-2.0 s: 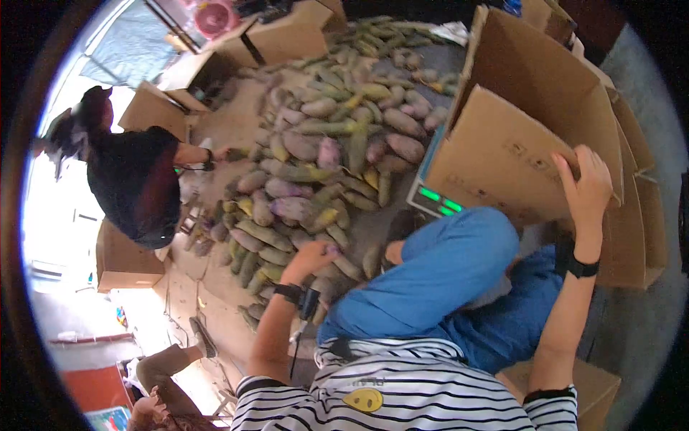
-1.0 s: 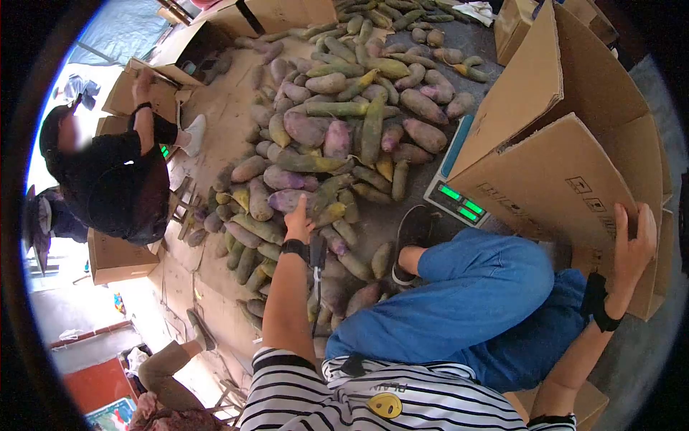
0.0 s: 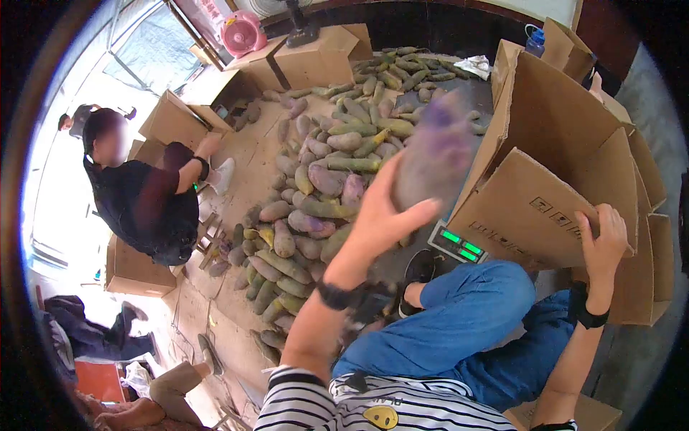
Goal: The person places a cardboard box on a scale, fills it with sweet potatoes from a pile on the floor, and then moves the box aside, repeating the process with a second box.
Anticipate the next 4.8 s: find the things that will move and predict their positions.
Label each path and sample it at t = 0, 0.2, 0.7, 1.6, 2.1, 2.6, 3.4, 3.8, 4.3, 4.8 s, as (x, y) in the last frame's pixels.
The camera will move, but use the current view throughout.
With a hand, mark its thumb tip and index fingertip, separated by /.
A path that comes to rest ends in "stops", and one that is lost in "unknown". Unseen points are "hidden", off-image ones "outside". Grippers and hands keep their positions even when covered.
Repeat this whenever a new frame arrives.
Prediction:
plump purple sweet potato: (436, 153) (589, 130) hidden hidden hidden hidden hidden hidden hidden hidden
greyish-pink sweet potato: (324, 276) (324, 276) (324, 276) (324, 276) (324, 274) (345, 259) (546, 140) hidden hidden hidden
left hand: (435, 206)/(415, 156) (574, 169)/(548, 101) (403, 252)/(398, 236) (335, 278)/(332, 284) (330, 279)/(330, 285) (340, 265)/(345, 265) (534, 145)/(520, 103) (553, 151)/(548, 135) (553, 167)/(545, 154) (557, 165)/(563, 152)

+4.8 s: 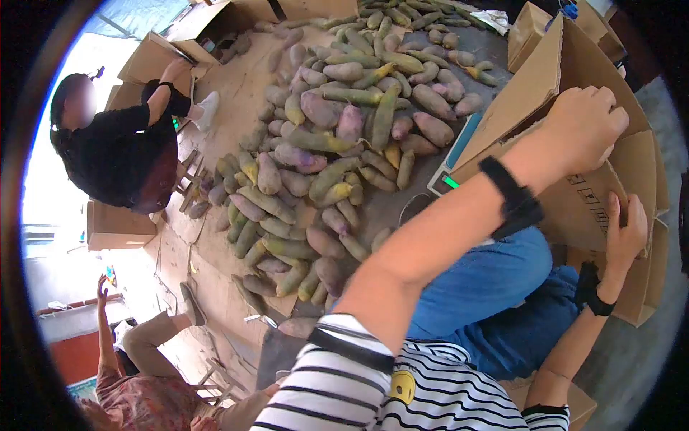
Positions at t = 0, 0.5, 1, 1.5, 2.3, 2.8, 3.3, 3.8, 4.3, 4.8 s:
grey-brown sweet potato: (331, 275) (331, 275) (331, 275) (339, 272) (591, 82) (599, 117) hidden hidden hidden hidden
long green sweet potato: (332, 178) (332, 178) (332, 178) (332, 178) (332, 178) (332, 178) (332, 178) (332, 178) (335, 173) (360, 187)
left hand: (605, 138)/(612, 127) (327, 231)/(316, 226) (338, 272)/(319, 259) (342, 274)/(325, 257) (593, 137)/(573, 28) (601, 135)/(593, 91) (493, 92)/(483, 61) (325, 196)/(305, 190) (329, 195)/(307, 188) (348, 198)/(348, 205)

